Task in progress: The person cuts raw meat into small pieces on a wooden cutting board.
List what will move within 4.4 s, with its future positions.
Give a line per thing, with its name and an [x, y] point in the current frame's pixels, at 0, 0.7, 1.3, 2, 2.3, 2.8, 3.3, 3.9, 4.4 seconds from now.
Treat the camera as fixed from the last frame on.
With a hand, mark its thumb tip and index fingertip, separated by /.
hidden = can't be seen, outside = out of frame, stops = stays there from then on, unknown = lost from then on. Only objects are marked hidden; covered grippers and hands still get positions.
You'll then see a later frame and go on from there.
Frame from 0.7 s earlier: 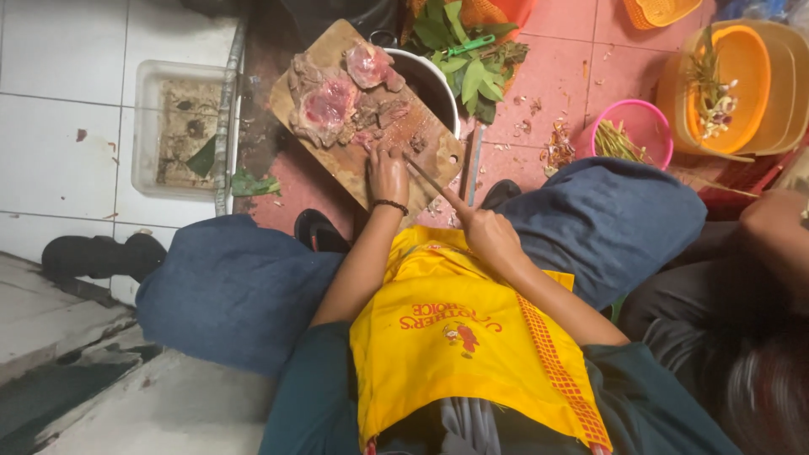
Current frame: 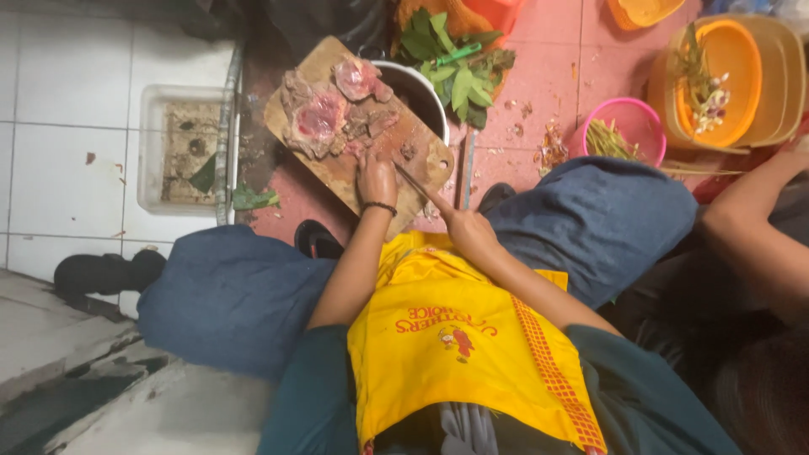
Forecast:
kitchen knife: [420, 187] [430, 170] [416, 178] [422, 168] [419, 186] [414, 183] [414, 185] [417, 189] [418, 192]
small pink piece of raw meat: [355, 149] [355, 149] [355, 149] [355, 149] [355, 149] [355, 149] [355, 149] [355, 149] [374, 139]
left hand: [389, 161]/[383, 157] [396, 168]/[390, 157] [394, 162]/[392, 158] [399, 167]/[377, 152] [379, 170]/[380, 163] [388, 163]/[386, 160] [389, 162]/[386, 159] [390, 161]/[384, 157] [384, 148]/[387, 140]
right hand: [450, 217]/[432, 185] [455, 202]/[443, 171] [436, 208]/[425, 181] [448, 207]/[437, 179] [448, 215]/[435, 185] [445, 222]/[432, 191] [440, 220]/[430, 191] [439, 221]/[428, 189] [450, 222]/[434, 193]

